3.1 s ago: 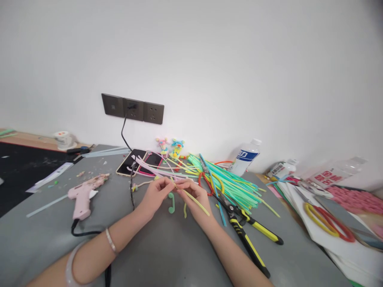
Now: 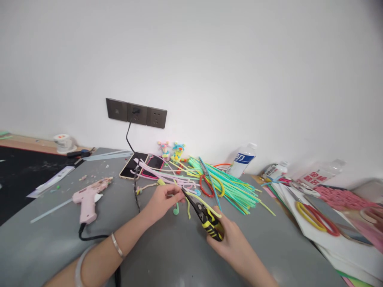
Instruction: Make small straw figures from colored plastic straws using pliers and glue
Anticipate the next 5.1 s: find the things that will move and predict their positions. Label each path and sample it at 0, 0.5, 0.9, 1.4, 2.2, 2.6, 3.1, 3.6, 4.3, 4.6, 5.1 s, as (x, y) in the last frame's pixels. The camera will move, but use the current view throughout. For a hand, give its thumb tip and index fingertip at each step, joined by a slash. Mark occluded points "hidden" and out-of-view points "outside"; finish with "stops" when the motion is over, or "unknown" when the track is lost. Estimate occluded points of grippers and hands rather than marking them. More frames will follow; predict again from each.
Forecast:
black and yellow pliers: (208, 219) (214, 229) (215, 229) (228, 214) (227, 207) stops
yellow-green fuzzy straw: (203, 203) (209, 212) (213, 210) (207, 235) stops
thin stem with small yellow coil: (181, 187) (184, 196) (185, 198) (183, 192) (184, 196) (186, 196) stops
left hand: (185, 194)/(182, 200) (188, 203)/(184, 209) (190, 205)/(185, 209) (187, 194)/(184, 200) (188, 195)/(182, 204) (189, 196)/(185, 203) stops
right hand: (212, 235)/(204, 215) (221, 245)/(209, 222) (219, 246)/(212, 222) (230, 223)/(228, 206) (185, 199)/(184, 198) (188, 199)/(188, 200) (187, 202)/(190, 204) (188, 200)/(191, 204) (187, 205)/(189, 204) stops

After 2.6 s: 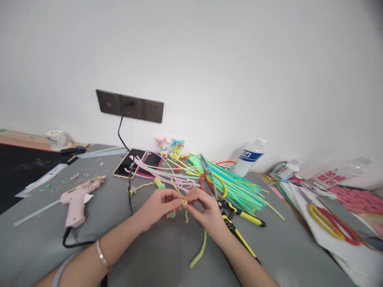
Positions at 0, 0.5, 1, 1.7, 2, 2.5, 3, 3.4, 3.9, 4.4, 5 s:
left hand: (185, 200)/(181, 207) (184, 200)/(179, 209) (185, 202)/(182, 207) (186, 201)/(180, 211) (186, 202)/(181, 211) (186, 201)/(181, 209) (184, 203)/(181, 210) (186, 201)/(182, 207) (187, 209)/(186, 212) stops

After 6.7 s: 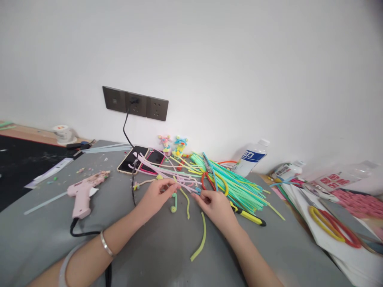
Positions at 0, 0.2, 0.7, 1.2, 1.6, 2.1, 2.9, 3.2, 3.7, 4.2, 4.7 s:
yellow-green fuzzy straw: (204, 238) (204, 238) (203, 236) (204, 197) (203, 197) (204, 187) (207, 188) (212, 191) (207, 186) (206, 187) (202, 191)
thin stem with small yellow coil: (179, 184) (179, 184) (179, 183) (181, 190) (181, 190) (180, 185) (186, 194) (184, 188) (184, 192) (185, 189) (184, 194)
left hand: (178, 185)/(180, 190) (177, 185)/(179, 190) (177, 184)/(179, 190) (183, 203)/(189, 200) (188, 201)/(185, 201) (177, 186)/(177, 189) (186, 200)/(185, 203) (179, 187)/(180, 189) (184, 194)/(181, 197) (183, 190)/(180, 196) (187, 202)/(178, 206)
right hand: (192, 193)/(205, 207) (192, 198)/(207, 216) (199, 215)/(201, 219) (207, 183)/(210, 190) (206, 182)/(209, 189) (189, 187)/(186, 185) (196, 188)/(190, 189) (195, 190)/(192, 190) (195, 189)/(191, 189) (197, 186)/(192, 189) (195, 187)/(190, 191)

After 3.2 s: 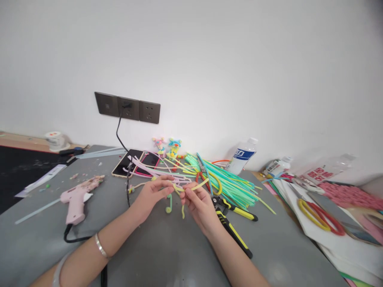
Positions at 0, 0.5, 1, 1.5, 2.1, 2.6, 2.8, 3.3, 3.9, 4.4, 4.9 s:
yellow-green fuzzy straw: (195, 187) (191, 183) (192, 184) (188, 188) (190, 185) (190, 187) (191, 187) (188, 190) (185, 182) (190, 185) (178, 190)
thin stem with small yellow coil: (178, 188) (178, 192) (178, 189) (178, 194) (179, 191) (178, 193) (179, 193) (179, 196) (178, 192) (178, 191) (177, 198)
left hand: (173, 188)/(174, 190) (178, 195)/(175, 198) (177, 190)/(175, 197) (180, 201)/(172, 206) (178, 192)/(175, 199) (177, 194)/(172, 201) (177, 192)/(175, 200) (180, 203)/(173, 209) (177, 192)/(175, 198) (177, 191)/(176, 197) (181, 205)/(169, 209)
right hand: (187, 189)/(185, 190) (188, 189)/(184, 189) (190, 186)/(186, 189) (187, 187)/(184, 191) (184, 190)/(183, 194) (182, 193)/(184, 197) (183, 193)/(184, 197) (185, 194)/(187, 201) (183, 192)/(183, 194) (183, 193)/(183, 194) (178, 196)/(180, 200)

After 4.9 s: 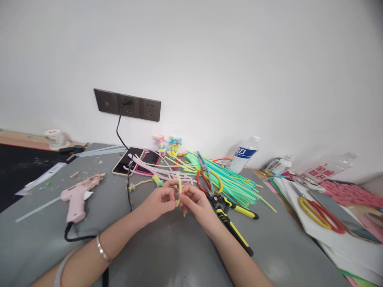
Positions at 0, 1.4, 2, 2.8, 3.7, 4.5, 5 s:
black and yellow pliers: (224, 207) (224, 207) (224, 207) (224, 207) (224, 207) (232, 214) (265, 231)
yellow-green fuzzy straw: (180, 189) (193, 185) (192, 187) (192, 185) (189, 189) (184, 183) (184, 182)
left hand: (182, 204)/(170, 207) (180, 191)/(178, 201) (179, 192)/(177, 200) (181, 195)/(176, 204) (181, 200)/(177, 209) (180, 195)/(178, 204) (180, 195)/(178, 204)
right hand: (179, 194)/(181, 198) (183, 194)/(183, 195) (181, 195)/(182, 197) (182, 195)/(183, 196) (200, 202)/(198, 200) (232, 223)/(237, 201) (245, 234)/(249, 218)

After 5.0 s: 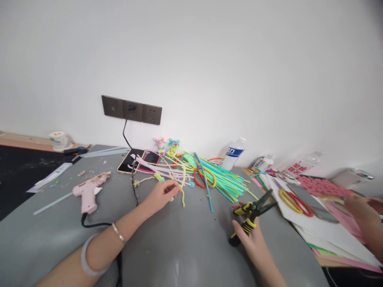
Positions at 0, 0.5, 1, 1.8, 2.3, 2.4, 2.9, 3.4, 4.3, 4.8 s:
black and yellow pliers: (250, 214) (210, 212) (206, 212) (213, 212) (224, 201) stops
right hand: (235, 218)/(238, 206) (215, 225)/(211, 209) (210, 225)/(207, 209) (213, 223)/(212, 212) (220, 203)/(226, 195) (216, 200)/(218, 191) (180, 194)/(180, 192) (182, 194)/(183, 190) (182, 196)/(183, 194) (182, 196)/(182, 194)

